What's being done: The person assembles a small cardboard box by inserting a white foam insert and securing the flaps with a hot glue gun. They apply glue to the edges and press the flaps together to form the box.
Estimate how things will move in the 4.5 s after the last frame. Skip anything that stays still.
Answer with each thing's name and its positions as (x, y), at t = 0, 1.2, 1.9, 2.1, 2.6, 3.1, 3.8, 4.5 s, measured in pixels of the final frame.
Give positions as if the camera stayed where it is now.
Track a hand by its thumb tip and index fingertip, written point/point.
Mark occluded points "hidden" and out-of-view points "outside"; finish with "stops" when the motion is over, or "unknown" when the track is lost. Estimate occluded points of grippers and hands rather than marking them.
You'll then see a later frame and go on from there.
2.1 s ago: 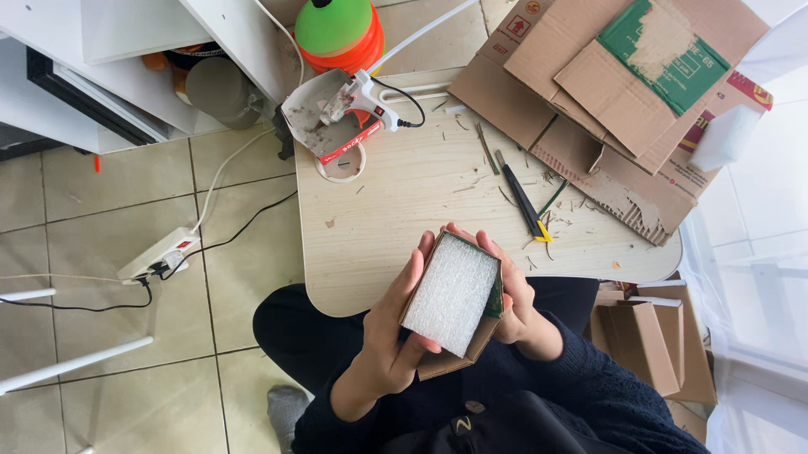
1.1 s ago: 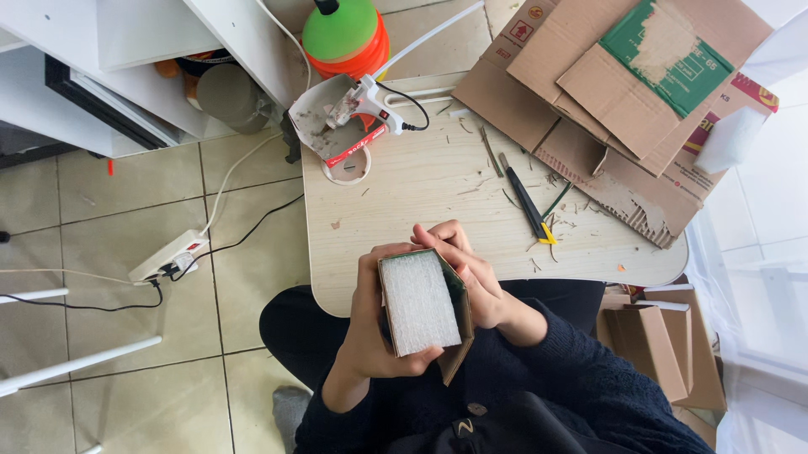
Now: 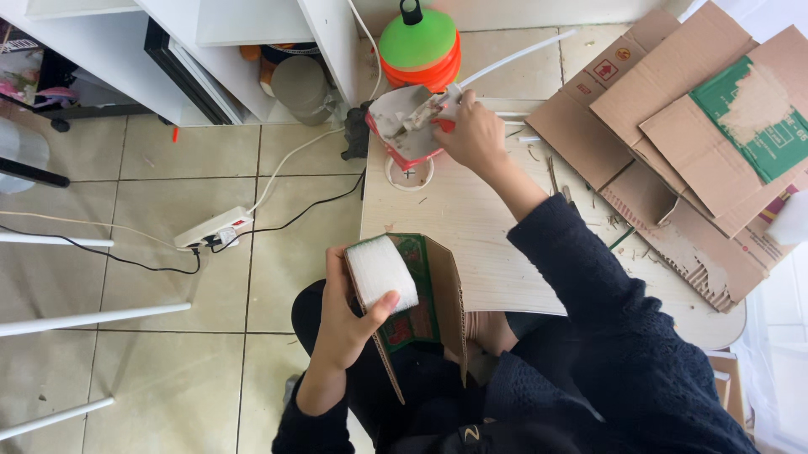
folded cardboard box: (414, 303) (394, 294) (394, 296) stops
white foam block: (381, 274) (399, 244) (402, 246) (402, 246) (403, 246) (399, 249) stops
white hot glue gun: (436, 111) (476, 192) (465, 192) (469, 200) (452, 193) (454, 190) (466, 187) (460, 200)
left hand: (396, 295)/(367, 253) (415, 267)/(378, 227) (417, 267)/(379, 228) (416, 268)/(379, 227) (417, 268)/(382, 228) (413, 268)/(382, 233) stops
right hand: (436, 135)/(464, 108) (494, 201)/(509, 184) (483, 205)/(494, 183) (486, 215)/(496, 192) (478, 202)/(479, 184) (471, 202)/(479, 178) (490, 196)/(495, 179) (481, 215)/(488, 191)

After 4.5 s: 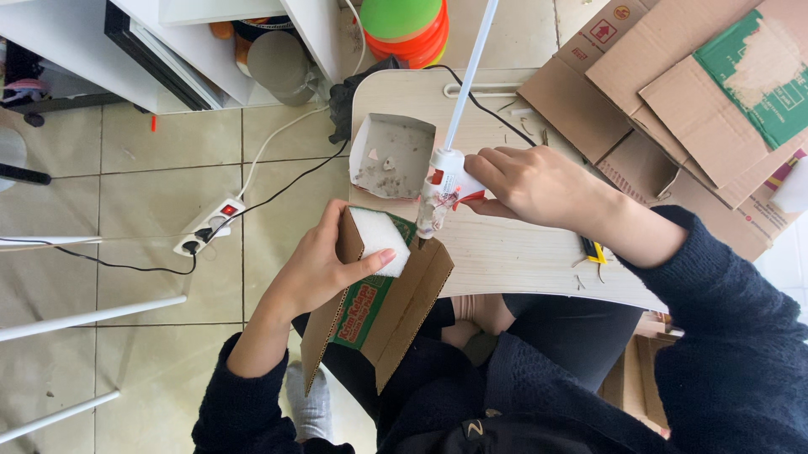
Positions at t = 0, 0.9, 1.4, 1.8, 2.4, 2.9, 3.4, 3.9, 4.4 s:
folded cardboard box: (379, 295) (382, 298) (380, 301) (377, 305) (369, 306) (362, 321) (418, 324) (469, 323) (471, 317)
white foam block: (379, 240) (375, 242) (368, 244) (361, 244) (347, 255) (317, 301) (371, 338) (433, 327) (449, 319)
white hot glue gun: (444, 184) (439, 176) (428, 174) (430, 166) (461, 134) (403, 129) stops
left hand: (391, 264)/(362, 224) (384, 257)/(367, 222) (377, 255)/(368, 224) (367, 251)/(364, 227) (351, 273)/(353, 225) (322, 336)/(326, 252) (380, 406)/(368, 271) (452, 375)/(412, 269) (469, 362)/(424, 265)
right hand: (468, 199)/(474, 172) (462, 189)/(475, 166) (449, 186)/(457, 166) (454, 180)/(462, 162) (474, 163)/(488, 130) (407, 148)/(431, 128) (499, 237)/(434, 228) (608, 352)/(458, 255) (601, 360)/(463, 249)

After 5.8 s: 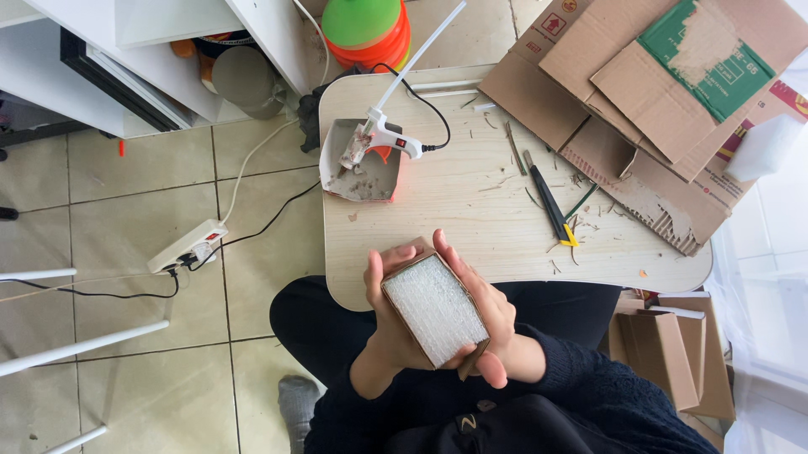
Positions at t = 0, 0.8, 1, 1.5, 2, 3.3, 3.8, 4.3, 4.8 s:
folded cardboard box: (436, 306) (444, 311) (446, 316) (461, 322) (463, 311) (474, 263) (472, 256) (472, 255) (466, 267)
white foam block: (434, 310) (439, 316) (442, 321) (458, 329) (458, 322) (479, 311) (485, 336) (486, 339) (472, 326)
left hand: (472, 348)/(371, 257) (468, 396)/(361, 253) (388, 397)/(362, 261) (423, 358)/(425, 286) (442, 350)/(412, 267) (465, 373)/(414, 256) (458, 358)/(453, 302) (458, 360)/(458, 310) (449, 355)/(447, 300)
right hand: (508, 386)/(452, 256) outside/(470, 278) (462, 452)/(474, 283) (445, 373)/(477, 276) (469, 369)/(462, 278) (509, 328)/(471, 277) (519, 338)/(478, 307) (526, 333)/(493, 305) (503, 328)/(478, 295)

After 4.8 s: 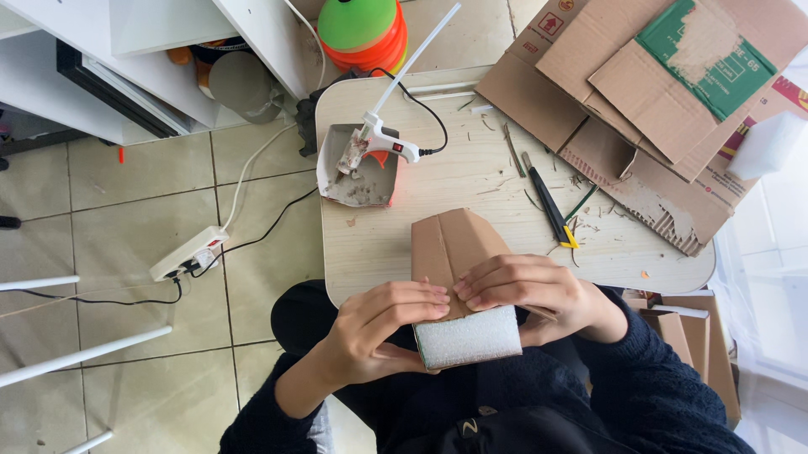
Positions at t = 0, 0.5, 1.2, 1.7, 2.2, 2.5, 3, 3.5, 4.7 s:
folded cardboard box: (462, 277) (465, 265) (464, 264) (462, 263) (469, 263) (466, 262) (455, 266) stops
left hand: (445, 367)/(443, 312) (445, 354)/(437, 308) (443, 368)/(451, 317) (460, 378)/(461, 312) (461, 364)/(463, 310) (471, 358)/(466, 304) (464, 357)/(456, 302) (469, 344)/(463, 303) (469, 357)/(448, 335)
right hand: (500, 339)/(474, 305) (510, 336)/(486, 308) (506, 345)/(479, 313) (500, 346)/(473, 309) (507, 341)/(492, 291) (508, 343)/(495, 291) (495, 326)/(469, 283) (485, 322)/(460, 283) (497, 327)/(493, 326)

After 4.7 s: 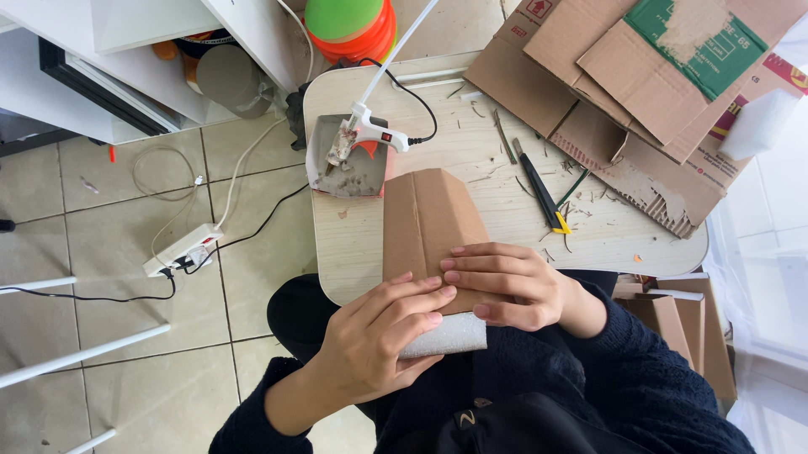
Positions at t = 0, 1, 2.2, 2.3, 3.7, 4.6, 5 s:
white foam block: (446, 334) (446, 332) (440, 309) (443, 311) (424, 321) (445, 308) (450, 317)
left hand: (456, 343)/(432, 321) (458, 342)/(433, 314) (448, 324)/(393, 310) (453, 328)/(408, 280) (455, 328)/(402, 312) (452, 326)/(436, 276) (449, 351)/(433, 310)
right hand: (484, 313)/(478, 311) (478, 327)/(452, 306) (506, 288)/(488, 289) (489, 291)/(460, 283) (421, 302)/(408, 290) (553, 311)/(547, 178) (494, 321)/(447, 275)

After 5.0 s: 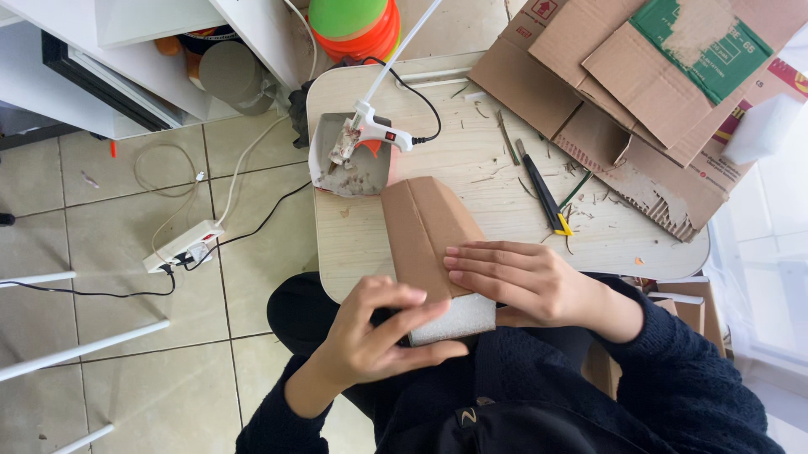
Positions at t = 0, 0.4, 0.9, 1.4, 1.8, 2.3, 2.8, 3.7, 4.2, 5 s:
folded cardboard box: (437, 250) (440, 263) (451, 243) (455, 270) (462, 269) (460, 272) (460, 267) stops
white foam block: (454, 319) (467, 343) (478, 344) (477, 346) (469, 325) (464, 322) (462, 321) (468, 321) (469, 318) (463, 328)
left hand: (453, 354)/(437, 312) (353, 308)/(326, 299) (463, 345)/(461, 298) (331, 356)/(343, 366) (461, 361)/(449, 287) (458, 352)/(447, 292) (453, 354)/(446, 289) (463, 345)/(451, 288) (471, 349)/(456, 284) (472, 340)/(462, 289)
right hand: (500, 324)/(452, 278) (510, 329)/(467, 300) (513, 336)/(496, 317) (523, 346)/(525, 293) (513, 342)/(519, 270) (504, 338)/(501, 260) (499, 337)/(502, 262) (514, 335)/(523, 267) (506, 333)/(521, 263) (495, 321)/(505, 239)

